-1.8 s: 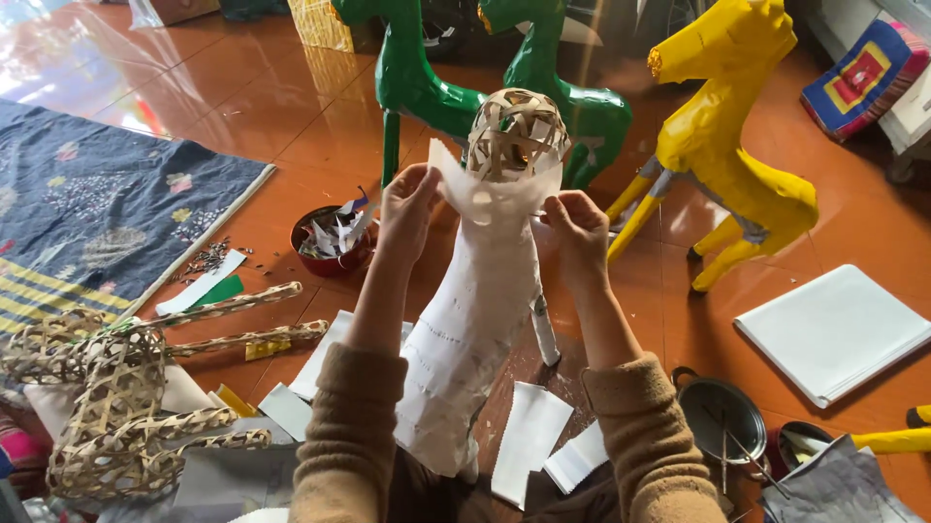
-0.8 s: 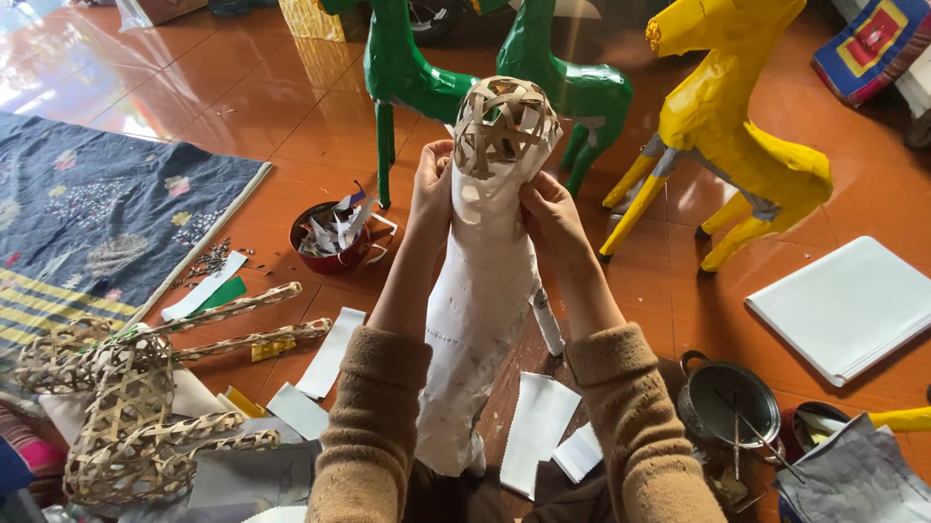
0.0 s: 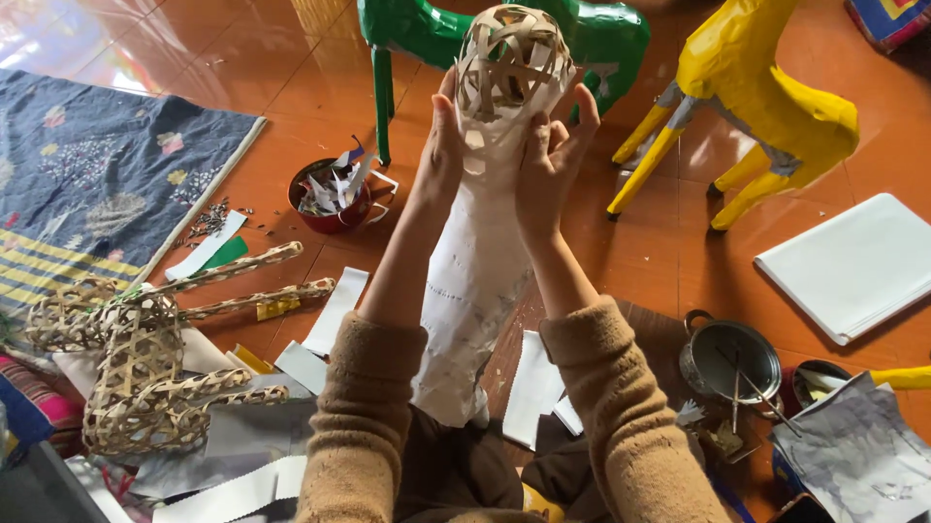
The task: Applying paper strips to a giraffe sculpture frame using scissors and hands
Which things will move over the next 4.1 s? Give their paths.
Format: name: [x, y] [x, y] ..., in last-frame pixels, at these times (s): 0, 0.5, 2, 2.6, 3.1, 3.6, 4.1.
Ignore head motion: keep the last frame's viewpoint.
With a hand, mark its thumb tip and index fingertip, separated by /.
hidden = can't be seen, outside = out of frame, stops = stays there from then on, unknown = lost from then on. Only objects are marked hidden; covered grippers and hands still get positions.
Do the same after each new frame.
thin wooden glue brush: [736, 392] [736, 392] [736, 392] [728, 382] [620, 387] [540, 372] [556, 456]
left hand: [437, 99]/[451, 66] [411, 182]/[420, 169] [518, 400]/[513, 402] [513, 402]/[511, 409] [527, 417]/[521, 413] [523, 425]/[519, 428] [520, 410]/[516, 422]
right hand: [546, 122]/[574, 91] [590, 161]/[609, 135] [608, 394]/[614, 390] [735, 412]/[729, 400] [628, 403]/[621, 385] [567, 416]/[555, 390] [580, 501]/[574, 486]

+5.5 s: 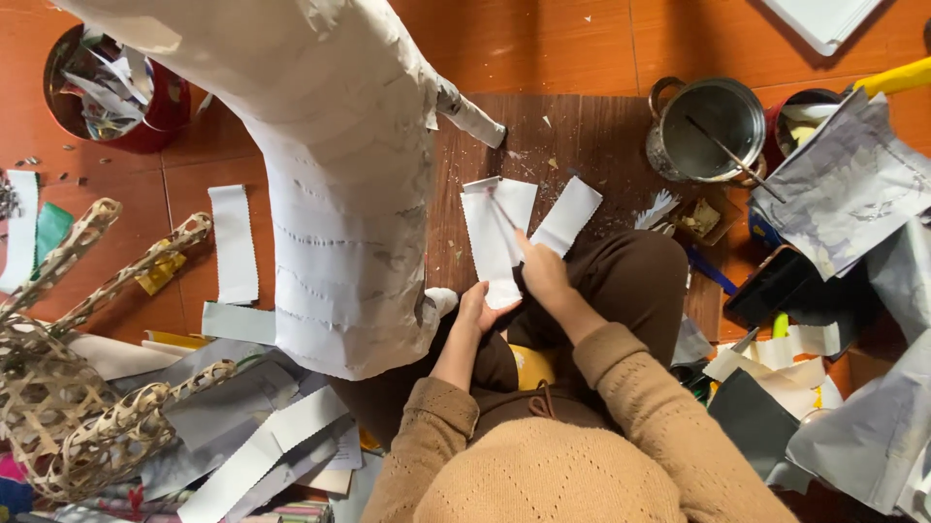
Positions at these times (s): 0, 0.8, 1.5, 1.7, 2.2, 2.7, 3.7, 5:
white paper strip: [490, 244] [537, 224] [266, 43] outside outside outside outside outside
thin wooden glue brush: [508, 219] [707, 180] stops
left hand: [491, 276]/[484, 282] [512, 249]/[488, 225] outside unknown
right hand: [531, 254]/[516, 232] [536, 265]/[540, 265] [464, 127]/[509, 147] outside/[380, 25] outside outside outside outside

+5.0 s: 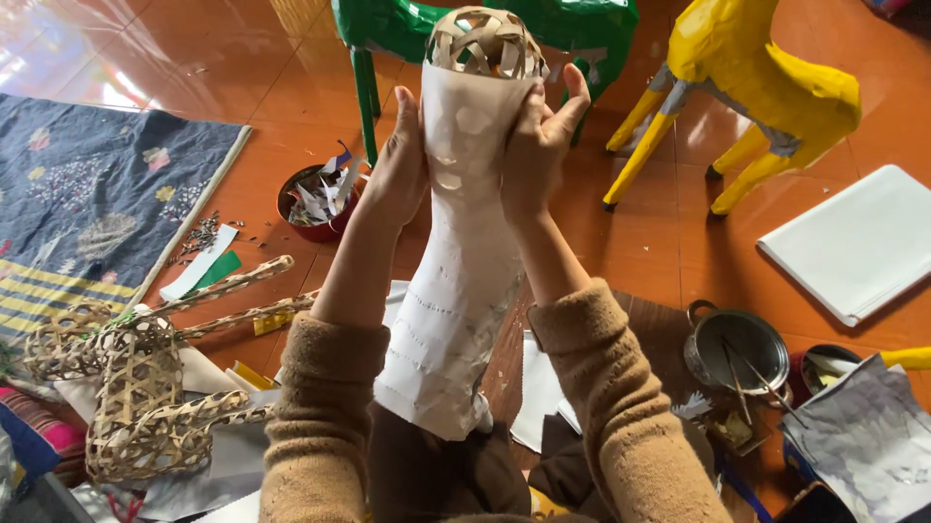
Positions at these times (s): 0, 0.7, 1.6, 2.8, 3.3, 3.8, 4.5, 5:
white paper-covered giraffe sculpture: [468, 247] [468, 247] [605, 182] [638, 199] [583, 213] [601, 234] [596, 242] [596, 242]
white paper strip: hidden [548, 393] [548, 393] [548, 393] [548, 393] [548, 393] [548, 393] [536, 377]
thin wooden glue brush: [735, 378] [735, 378] [735, 378] [735, 378] [735, 378] [735, 378] [735, 364] [691, 356]
left hand: [401, 89]/[460, 92] [331, 357]/[341, 365] [556, 353]/[534, 301] [539, 327]/[538, 297] [542, 312]/[542, 284] [534, 298]/[538, 289] [522, 413]/[510, 401] [520, 407]/[521, 398]
right hand: [543, 90]/[563, 69] [570, 266]/[546, 233] [575, 265]/[588, 269] [605, 328]/[624, 319] [615, 266]/[630, 241] [622, 261]/[638, 233] [743, 395]/[746, 380] [693, 393]/[688, 387]

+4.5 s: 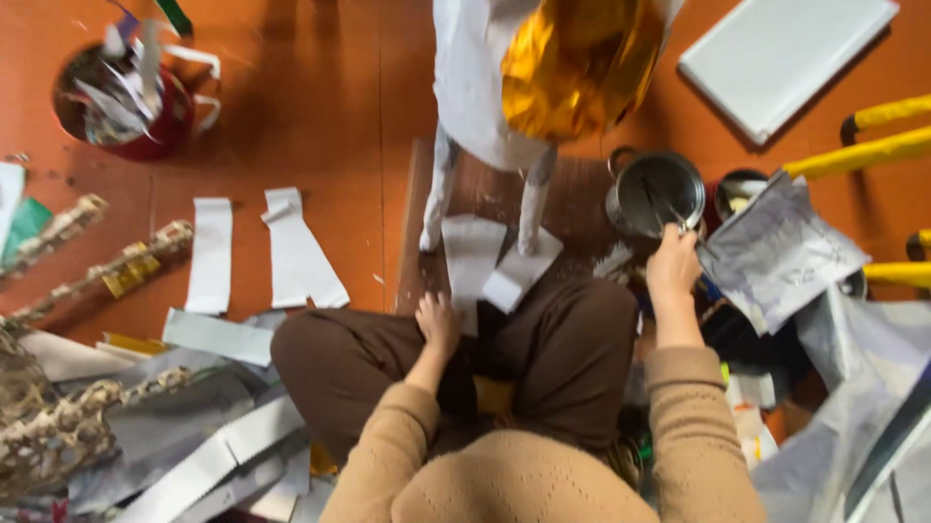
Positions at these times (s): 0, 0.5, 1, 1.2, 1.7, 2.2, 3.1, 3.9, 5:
white paper strip: [468, 273] [463, 269] [461, 281] [461, 281] [459, 278] [454, 273] [457, 277] [456, 279] [507, 272]
thin wooden glue brush: [658, 215] [616, 222] [491, 281] [478, 277] [481, 335] [480, 361] [479, 258] [478, 269] [687, 261]
left hand: [456, 305]/[442, 298] [453, 303]/[453, 292] [456, 304]/[452, 306] [459, 308]/[454, 305] [449, 310]/[452, 308] [443, 298]/[443, 295] [449, 310]/[447, 308] [448, 307]/[445, 306] [483, 261]/[501, 259]
right hand: [665, 246]/[668, 229] [620, 260]/[615, 255] [524, 319]/[516, 307] [504, 313]/[494, 289] [508, 365]/[498, 351] [510, 400]/[503, 384] [494, 299]/[488, 277] [497, 314]/[484, 283] [525, 291]/[514, 285]

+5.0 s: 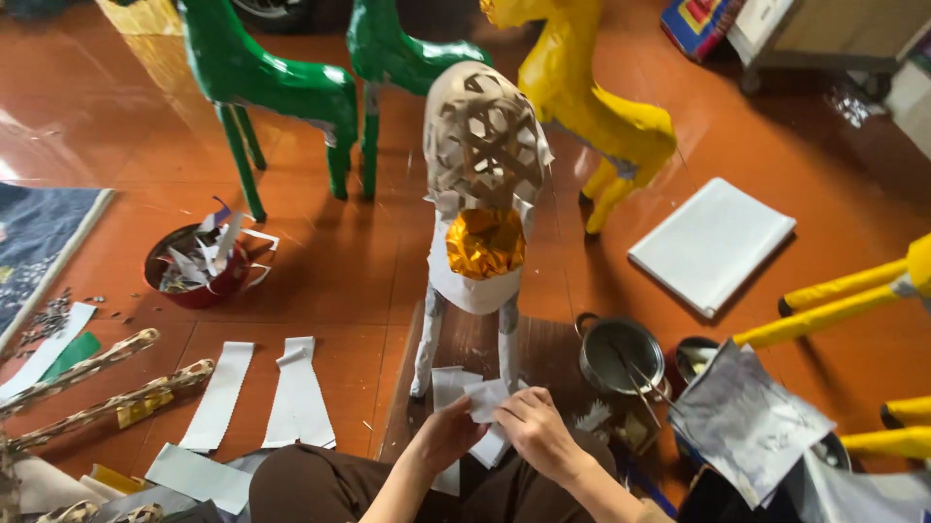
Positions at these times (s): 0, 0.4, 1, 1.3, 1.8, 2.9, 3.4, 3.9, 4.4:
white paper-covered giraffe sculpture: [480, 232] [480, 232] [480, 232] [480, 232] [480, 232] [480, 232] [488, 237] [494, 252] [488, 263]
white paper strip: [486, 400] [485, 363] [455, 68] [463, 77] [469, 73] [471, 75] hidden hidden hidden
left hand: [469, 396]/[485, 396] [431, 380]/[436, 355] [328, 81]/[338, 19] [375, 142]/[400, 119] [427, 155]/[445, 139] [410, 209]/[416, 169] [449, 331]/[438, 287] [450, 332]/[447, 291] [451, 339]/[441, 290]
right hand: [500, 415]/[490, 408] [544, 344]/[539, 343] [579, 76]/[577, 13] [562, 130]/[543, 118] [536, 153]/[521, 136] [583, 226]/[549, 172] unknown

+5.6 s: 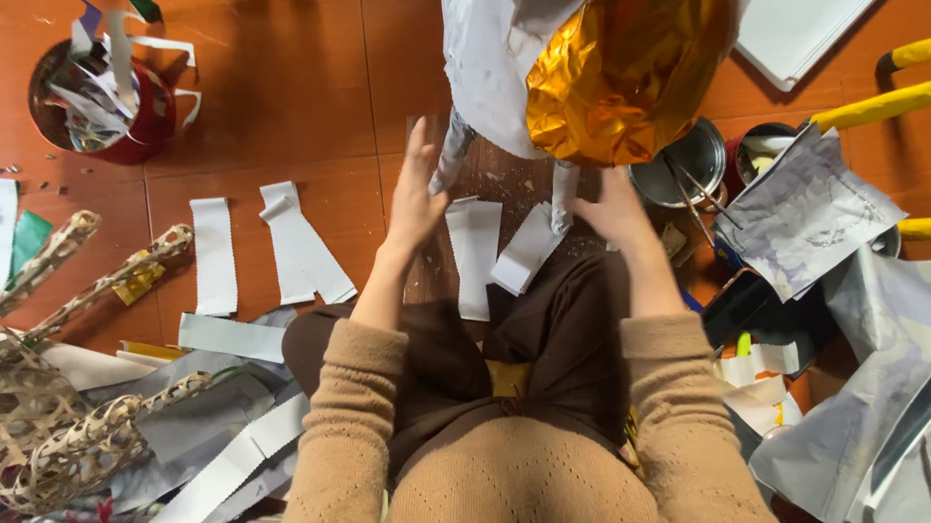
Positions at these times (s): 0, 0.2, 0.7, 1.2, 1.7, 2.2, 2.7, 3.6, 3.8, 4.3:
thin wooden glue brush: [689, 203] [683, 179] [652, 191] [672, 189] [627, 250] [484, 273] [474, 259] [477, 267] [479, 260] [500, 245]
left hand: [445, 185]/[420, 125] [448, 254]/[438, 245] [518, 256]/[497, 242] [497, 257]/[495, 256] [521, 262]/[508, 255] [468, 277]/[462, 272] [471, 282]/[469, 278] [474, 281]/[476, 279] [472, 279]/[475, 277] [467, 253]/[476, 253]
right hand: [572, 204]/[596, 156] [674, 215]/[687, 201] [645, 233]/[642, 230] [641, 239]/[633, 232] [621, 299]/[607, 293] [523, 301]/[515, 285] [519, 301]/[504, 275] [520, 299]/[508, 277] [512, 294]/[506, 275] [537, 290]/[528, 269]

